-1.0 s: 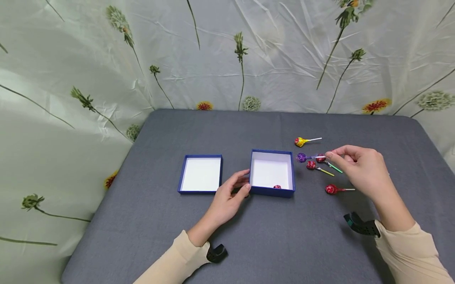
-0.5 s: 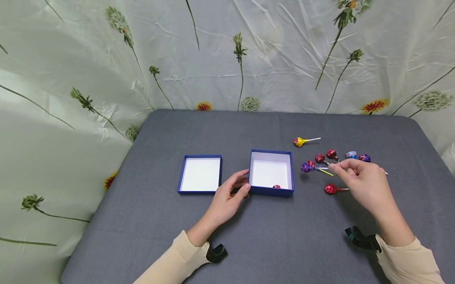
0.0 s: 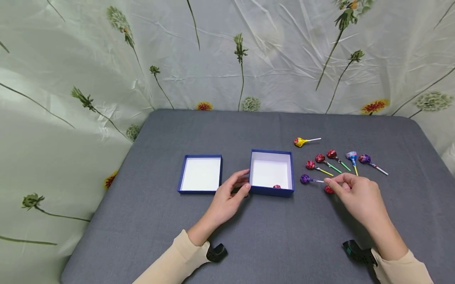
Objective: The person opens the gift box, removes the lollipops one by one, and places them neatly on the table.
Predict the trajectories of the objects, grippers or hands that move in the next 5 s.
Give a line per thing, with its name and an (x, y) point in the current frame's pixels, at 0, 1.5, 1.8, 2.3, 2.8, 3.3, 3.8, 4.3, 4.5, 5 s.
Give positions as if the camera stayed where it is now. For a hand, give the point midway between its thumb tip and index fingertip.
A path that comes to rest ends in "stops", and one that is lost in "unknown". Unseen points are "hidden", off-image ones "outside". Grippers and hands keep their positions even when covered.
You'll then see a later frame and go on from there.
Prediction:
purple lollipop with white stick: (310, 180) (310, 189) (308, 192) stops
right hand: (328, 184) (323, 209) (324, 206) (319, 188) (307, 171) (281, 168) (263, 177) (259, 185) stops

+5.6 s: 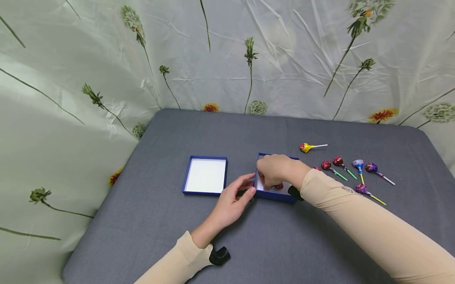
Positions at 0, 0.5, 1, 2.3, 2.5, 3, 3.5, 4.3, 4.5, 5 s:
dark red lollipop with green stick: (277, 186) (279, 188) (276, 189) (280, 186) (279, 186) (276, 181) (270, 175) (309, 157) (310, 156) (305, 167)
right hand: (265, 187) (265, 189) (266, 185) (290, 179) (293, 179) (293, 179) (288, 174) (329, 160) (330, 157) (322, 163)

